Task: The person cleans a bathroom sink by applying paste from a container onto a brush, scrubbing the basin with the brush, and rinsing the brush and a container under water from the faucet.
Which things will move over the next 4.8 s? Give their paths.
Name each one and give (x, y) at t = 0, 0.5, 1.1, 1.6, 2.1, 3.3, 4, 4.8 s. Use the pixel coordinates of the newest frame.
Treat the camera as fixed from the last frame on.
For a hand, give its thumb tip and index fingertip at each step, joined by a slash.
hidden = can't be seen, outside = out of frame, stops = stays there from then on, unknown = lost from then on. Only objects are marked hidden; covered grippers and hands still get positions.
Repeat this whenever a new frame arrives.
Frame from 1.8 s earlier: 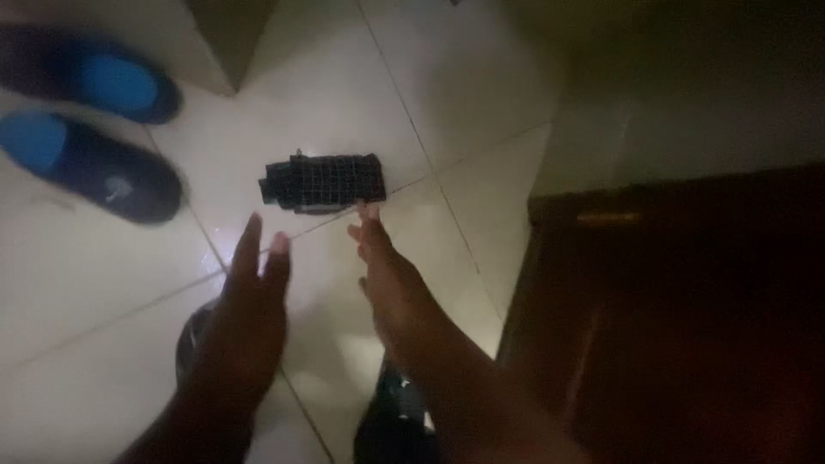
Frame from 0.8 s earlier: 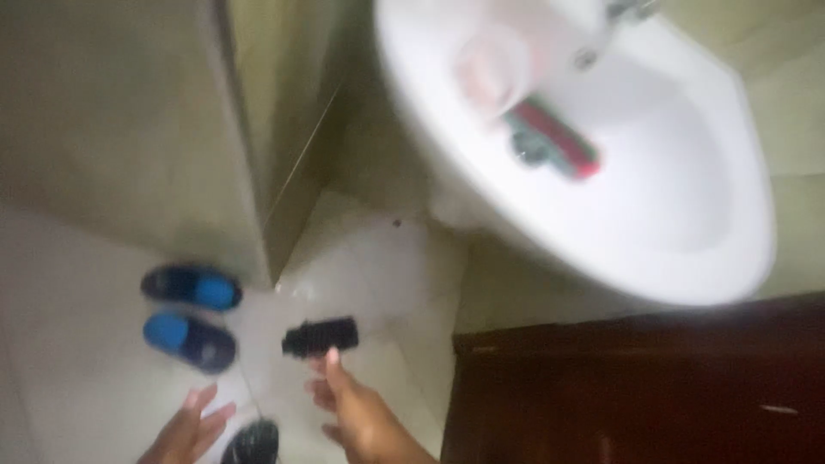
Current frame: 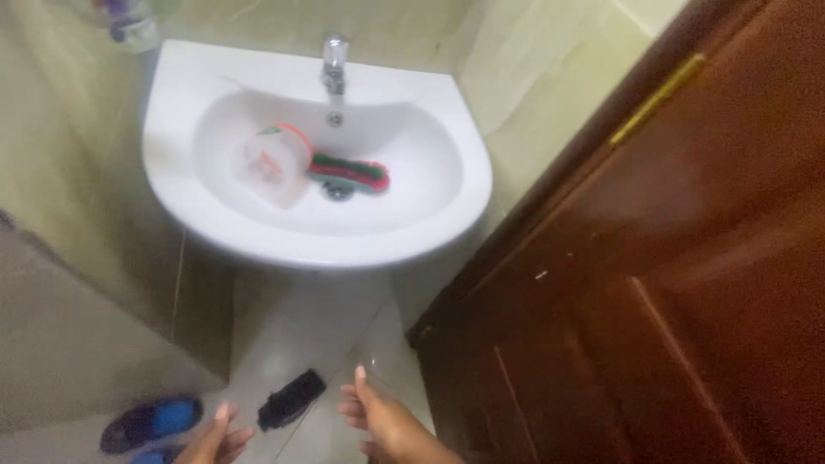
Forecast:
left hand: (223, 402)/(240, 404) (249, 344)/(264, 347) (217, 309)/(241, 317) (258, 198)/(271, 204) (270, 192)/(267, 194) (313, 129)/(334, 136) (311, 127)/(332, 133) (313, 140)/(332, 145)
right hand: (362, 374)/(343, 396) (411, 344)/(384, 367) (398, 322)/(369, 352) (425, 198)/(388, 220) (414, 150)/(393, 177) (321, 45)/(324, 26) (335, 48)/(338, 30) (330, 51)/(336, 44)

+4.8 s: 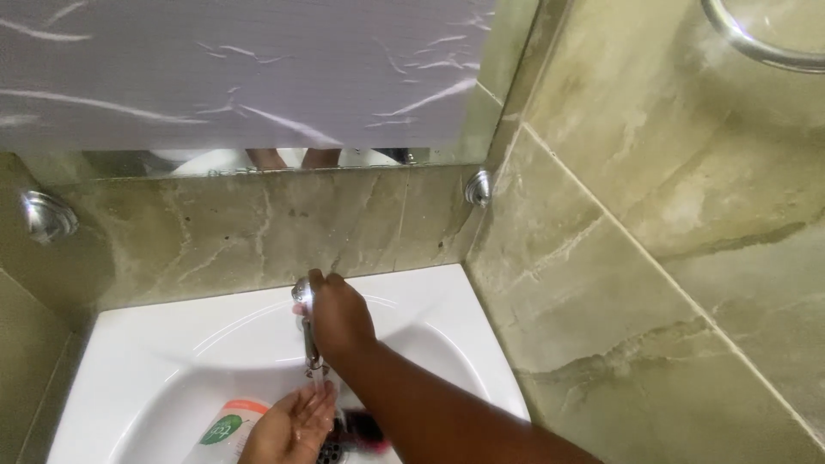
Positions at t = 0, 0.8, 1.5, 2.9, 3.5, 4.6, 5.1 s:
red and green scrub brush: (353, 427) (353, 427) (353, 427) (353, 427) (337, 430) outside outside
clear plastic container with orange rim: (226, 437) (226, 437) (226, 437) (226, 437) (226, 437) outside (244, 434)
left hand: (292, 392)/(319, 385) (285, 403)/(304, 394) (298, 406)/(311, 398) (282, 406)/(303, 397) (284, 452)/(297, 448) outside/(226, 443) (279, 460)/(181, 407)
right hand: (304, 305)/(312, 289) (324, 403)/(308, 392) (326, 401)/(313, 390) (326, 311)/(292, 283) outside/(368, 421) outside outside

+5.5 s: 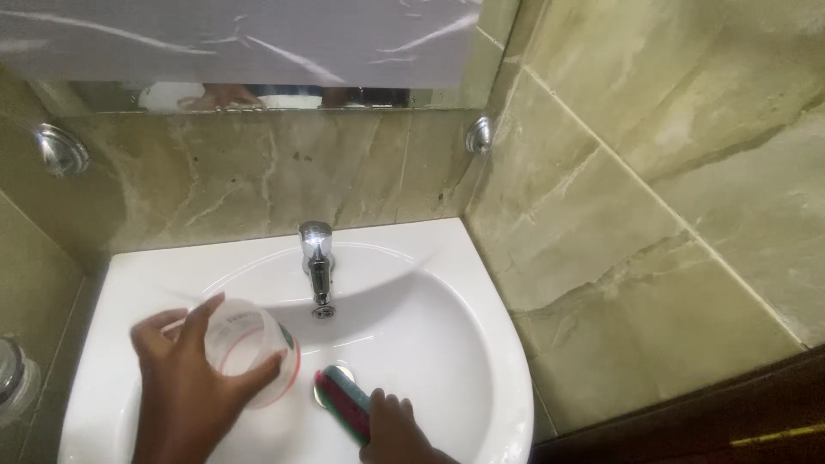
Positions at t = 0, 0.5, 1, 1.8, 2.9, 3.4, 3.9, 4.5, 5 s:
red and green scrub brush: (353, 409) (351, 410) (349, 409) (349, 409) (327, 424) (315, 431) (315, 403) (327, 403) (327, 403)
clear plastic container with orange rim: (249, 351) (257, 272) (262, 252) stops
left hand: (279, 360)/(213, 301) (290, 278)/(226, 222) (291, 287)/(211, 198) (302, 403)/(267, 377) (294, 435)/(280, 421) (250, 447)/(246, 412) outside/(230, 415) outside outside
right hand: (376, 446)/(380, 405) (371, 446)/(380, 402) (371, 441)/(381, 398) (375, 446)/(383, 420) (336, 450)/(339, 430) (314, 461)/(331, 437) (313, 457)/(343, 393) outside outside

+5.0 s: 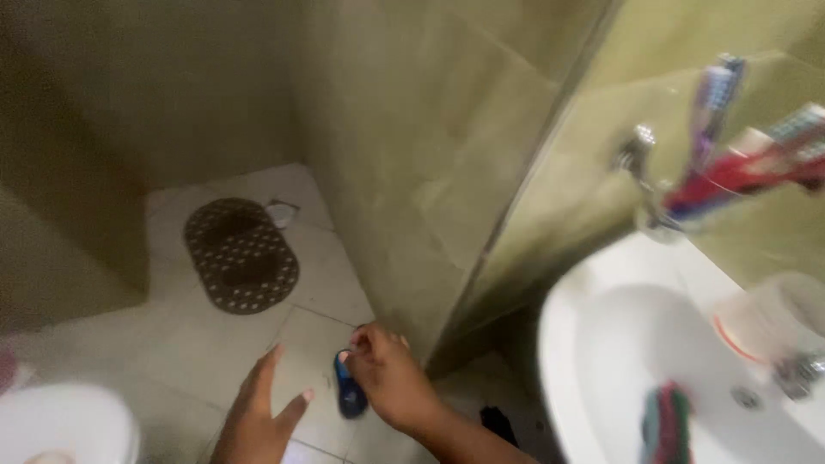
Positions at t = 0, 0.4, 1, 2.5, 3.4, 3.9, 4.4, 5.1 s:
orange tub of white cleaning paste: (49, 459) (49, 459) (49, 459) outside outside (230, 293) (587, 379) (698, 377)
left hand: (307, 392)/(277, 343) outside/(35, 444) outside outside (8, 407)/outside (253, 330)/(207, 253) (600, 434)/(584, 328) (714, 434)/(710, 340)
right hand: (345, 354)/(356, 345) (93, 419)/(114, 408) outside/(28, 440) outside/(61, 452) (37, 370)/(44, 362) (268, 291)/(274, 286) (652, 401)/(642, 391) (741, 418)/(749, 415)

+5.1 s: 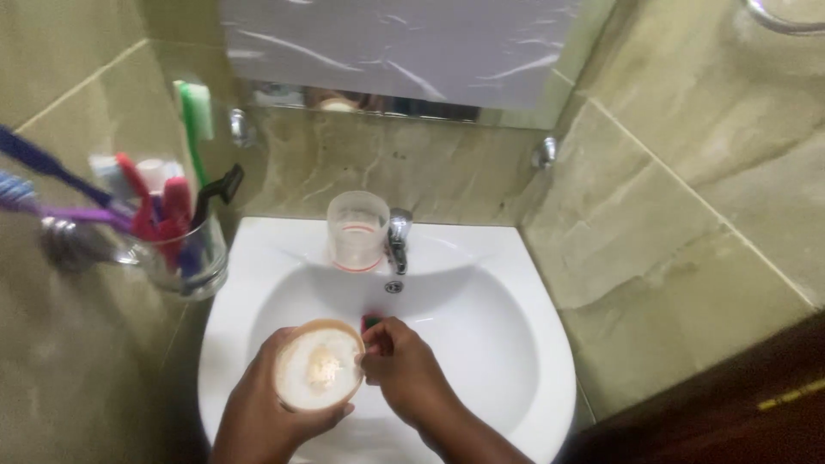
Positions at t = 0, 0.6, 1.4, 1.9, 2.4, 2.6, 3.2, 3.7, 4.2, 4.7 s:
orange tub of white cleaning paste: (318, 366) (349, 357) (397, 354) (393, 361) (337, 366) (297, 358) (246, 364) (245, 373) (263, 377) (279, 378)
left hand: (355, 399)/(302, 326) (371, 395)/(349, 320) (417, 399)/(391, 315) (406, 411)/(382, 325) (359, 399)/(318, 338) (323, 389)/(276, 335) (283, 389)/(243, 347) (278, 402)/(239, 353) (291, 406)/(233, 352) (308, 407)/(245, 353)
right hand: (360, 359)/(365, 344) (343, 383)/(360, 335) (381, 386)/(378, 345) (377, 395)/(366, 385) (391, 381)/(390, 375) (389, 391)/(387, 387) (349, 359)/(350, 355) (338, 320)/(339, 318) (350, 314)/(341, 310) (367, 345)/(367, 337)

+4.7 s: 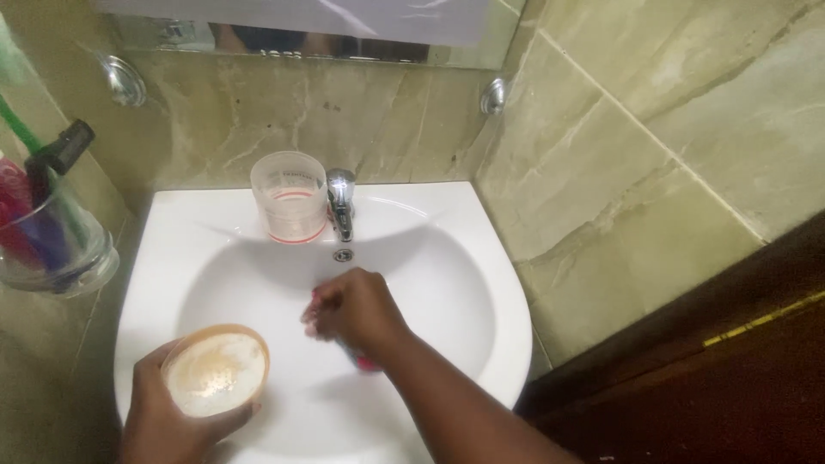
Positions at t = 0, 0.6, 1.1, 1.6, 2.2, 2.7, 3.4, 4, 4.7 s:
orange tub of white cleaning paste: (217, 371) (284, 360) (342, 343) (362, 333) (364, 322) (362, 328) (328, 334) (293, 341) (248, 339)
left hand: (254, 398)/(173, 349) (313, 393)/(252, 330) (369, 381)/(314, 312) (393, 368)/(343, 297) (399, 359)/(343, 286) (396, 361)/(339, 299) (362, 363)/(292, 301) (330, 371)/(255, 317) (293, 365)/(201, 321)
right hand: (310, 327)/(310, 318) (413, 338)/(414, 339) (452, 309)/(444, 305) (389, 348)/(381, 311) (386, 358)/(393, 341) (397, 348)/(389, 344) (421, 284)/(417, 274) (436, 253)/(431, 248) (408, 285)/(401, 282)

